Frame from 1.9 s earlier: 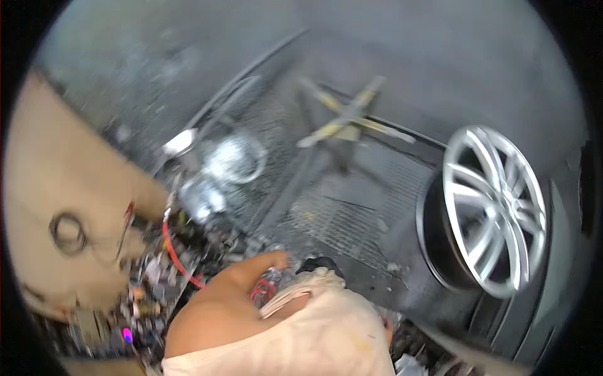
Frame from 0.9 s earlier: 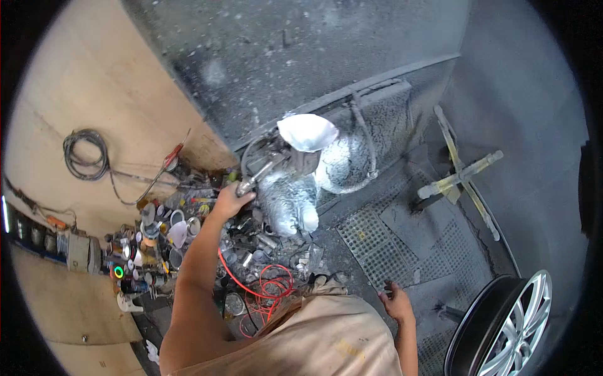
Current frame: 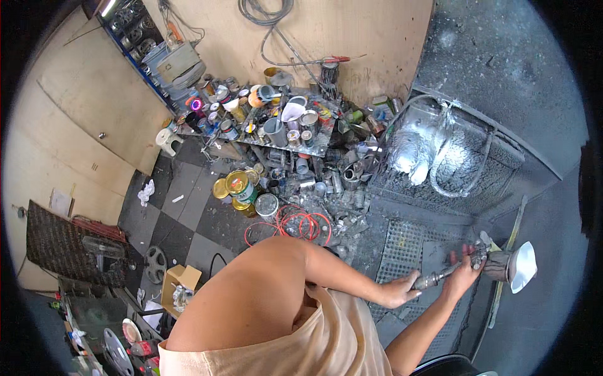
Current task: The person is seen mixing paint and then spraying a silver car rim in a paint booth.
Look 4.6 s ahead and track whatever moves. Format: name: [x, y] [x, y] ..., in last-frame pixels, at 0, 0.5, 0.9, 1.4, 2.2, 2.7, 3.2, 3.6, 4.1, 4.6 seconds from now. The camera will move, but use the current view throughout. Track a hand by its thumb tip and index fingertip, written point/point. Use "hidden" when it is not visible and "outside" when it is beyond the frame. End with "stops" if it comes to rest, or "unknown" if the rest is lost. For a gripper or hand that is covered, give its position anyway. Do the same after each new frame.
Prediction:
silver spray gun with metal cup: [479, 258] [382, 240] [326, 201] [277, 175] [263, 144] [292, 167] [328, 209] [309, 246] [311, 256] [302, 265]
white paper paint strainer: [523, 266] [423, 214] [334, 152] [256, 107] [219, 123] [266, 115] [274, 123] stops
green and white can with gold top: [240, 185] [240, 185] [240, 185] [240, 185] [240, 185] [240, 185] [240, 185] [241, 188] [236, 184] [250, 200]
red air hose: [297, 227] [289, 243] [288, 230] [279, 226] [282, 231] [288, 229] [290, 228] [295, 230] stops
left hand: [420, 293]/[418, 276] [380, 229]/[399, 206] [309, 167]/[313, 158] [238, 128]/[239, 122] [203, 147]/[205, 142] [257, 131]/[257, 126] [256, 205]/[257, 205] [245, 205]/[242, 201] [241, 199]/[237, 192] [258, 207]/[254, 204]
right hand: [469, 252]/[479, 247] [368, 247]/[380, 232] [317, 216]/[321, 196] [272, 186]/[275, 182] [260, 140]/[253, 148] [285, 180]/[290, 169] [313, 227]/[321, 215] [300, 261]/[304, 250] [300, 272]/[307, 259] [293, 281]/[302, 270]

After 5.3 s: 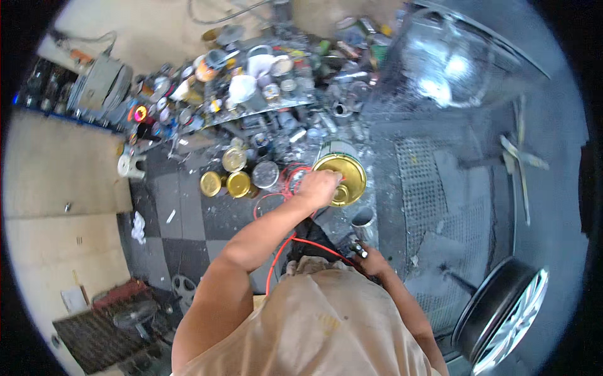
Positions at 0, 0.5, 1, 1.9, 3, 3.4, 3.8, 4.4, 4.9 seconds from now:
silver spray gun with metal cup: [359, 239] [367, 239] [351, 230] [359, 246] [479, 276] [510, 291] [539, 298] [543, 309] [546, 309]
green and white can with gold top: [339, 175] [428, 169] [364, 154] [236, 191] hidden hidden hidden hidden hidden
red air hose: [290, 193] [312, 194] [292, 185] [295, 181] [411, 249] hidden hidden hidden hidden
left hand: [334, 191]/[334, 183] [380, 204]/[383, 202] [358, 177]/[355, 169] [241, 204]/[237, 194] [431, 297]/[431, 291] unknown
right hand: [353, 257]/[359, 240] [361, 254]/[357, 238] [341, 250]/[339, 234] [350, 257]/[354, 247] [468, 284]/[473, 269] [502, 304]/[506, 286] [534, 310]/[540, 291] [538, 323]/[542, 302] [539, 325]/[545, 303]

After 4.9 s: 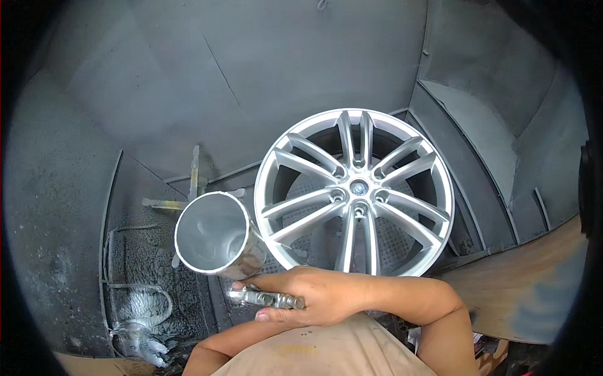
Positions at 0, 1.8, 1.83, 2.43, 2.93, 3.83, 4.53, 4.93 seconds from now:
silver spray gun with metal cup: [247, 277] [323, 247] [319, 248] [327, 193] [323, 190] [317, 192] [320, 197] [317, 198]
silver car wheel rim: [356, 193] [357, 196] [354, 195] [356, 211] stops
left hand: [319, 256]/[318, 231] [310, 283]/[314, 260] [310, 286]/[317, 265] [305, 302]/[315, 283] [301, 305]/[314, 288] stops
right hand: [262, 316]/[242, 283] [314, 289]/[309, 252] [311, 296]/[305, 258] [317, 228]/[325, 207] [314, 215]/[321, 196] [304, 215]/[318, 199] [309, 223]/[319, 210] [307, 227]/[313, 211]

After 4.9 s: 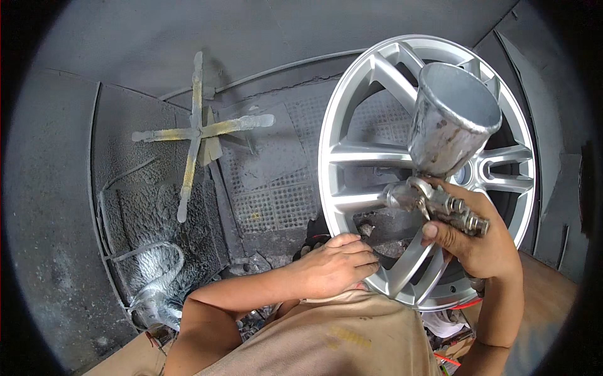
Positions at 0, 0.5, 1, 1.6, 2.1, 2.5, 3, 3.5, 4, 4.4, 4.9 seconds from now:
silver spray gun with metal cup: [437, 182] [458, 200] [479, 239] [456, 137] [438, 132] [433, 141] [436, 133] [433, 139] [438, 135] [437, 141] [436, 143]
left hand: [362, 288]/[376, 267] [375, 300]/[386, 281] [376, 298]/[385, 290] [366, 233]/[370, 217] [368, 243]/[367, 231] [367, 244]/[367, 233] stops
right hand: [424, 230]/[421, 193] [441, 258]/[442, 212] [451, 308]/[450, 242] [436, 173]/[435, 140] [420, 166]/[419, 140] [417, 181]/[416, 154] [421, 168]/[421, 142] [419, 178]/[417, 148] [427, 168]/[424, 138] [421, 176]/[419, 149] [422, 178]/[420, 150]

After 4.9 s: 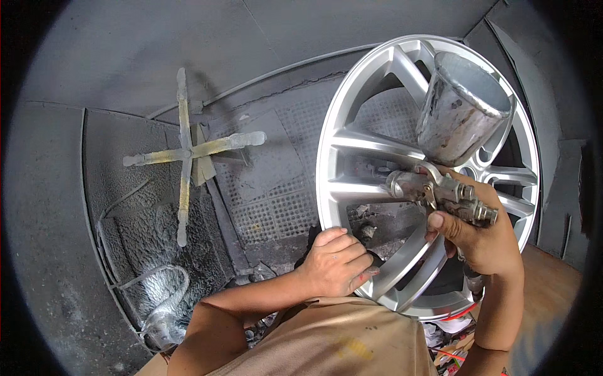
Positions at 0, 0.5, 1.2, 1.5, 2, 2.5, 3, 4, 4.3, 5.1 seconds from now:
silver spray gun with metal cup: [444, 173] [442, 171] [447, 174] [466, 206] [461, 301] [448, 331] [324, 375] [419, 304] [457, 313] [474, 303]
silver car wheel rim: [427, 177] [427, 176] [428, 176] [429, 176] [437, 179] [443, 182] stops
red air hose: hidden hidden hidden hidden hidden [365, 301] [340, 309] [316, 316] [315, 323] [334, 319]
left hand: [369, 271]/[369, 261] [369, 271]/[370, 261] [370, 268]/[369, 259] [366, 260]/[365, 252] [354, 242]/[350, 238] [357, 316]/[356, 313] [325, 331]/[322, 319] [288, 324]/[284, 319] [295, 328]/[292, 321] [327, 327]/[326, 319]
right hand: [428, 217]/[425, 178] [427, 217]/[425, 176] [428, 218]/[429, 176] [444, 259]/[442, 204] [431, 331]/[436, 293] [413, 342]/[416, 317] [298, 354]/[293, 342] [400, 300]/[419, 294] [445, 311]/[459, 304] [445, 311]/[456, 304]

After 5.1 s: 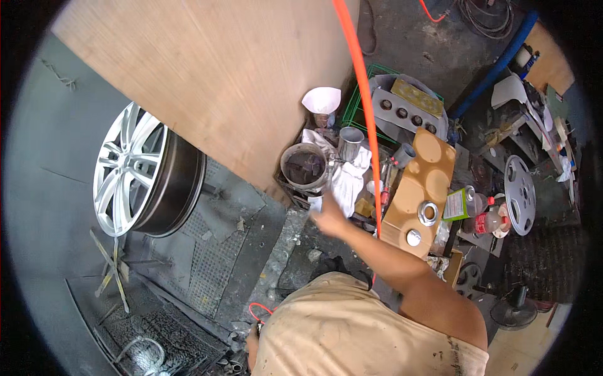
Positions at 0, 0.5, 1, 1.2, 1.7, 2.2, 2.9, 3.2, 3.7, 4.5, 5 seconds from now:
spray gun with red knobs: [396, 165] [396, 165] [392, 178] [390, 181] [464, 149] [217, 363] [164, 324] [112, 302] [100, 289] [142, 308] [148, 296]
red air hose: [259, 311] [259, 302] [258, 330] [258, 329] [251, 322] [241, 353] outside outside outside [240, 364] [192, 325]
left hand: [258, 322]/[254, 317] [269, 318]/[264, 311] [283, 321]/[275, 314] [282, 316]/[275, 308] [270, 311]/[267, 302] [252, 320]/[249, 307] [223, 346]/[223, 337] [210, 338]/[211, 328] [196, 338]/[201, 327] [217, 325]/[229, 321] [239, 314]/[248, 298]
right hand: [310, 208]/[323, 190] [424, 138]/[410, 134] [355, 128]/[351, 131] [380, 129]/[377, 129] [456, 135]/[453, 123] [307, 275]/[296, 261] [179, 327]/[176, 322] [119, 325]/[114, 320] [105, 322]/[99, 311] [149, 320]/[146, 318] [165, 301]/[163, 295]

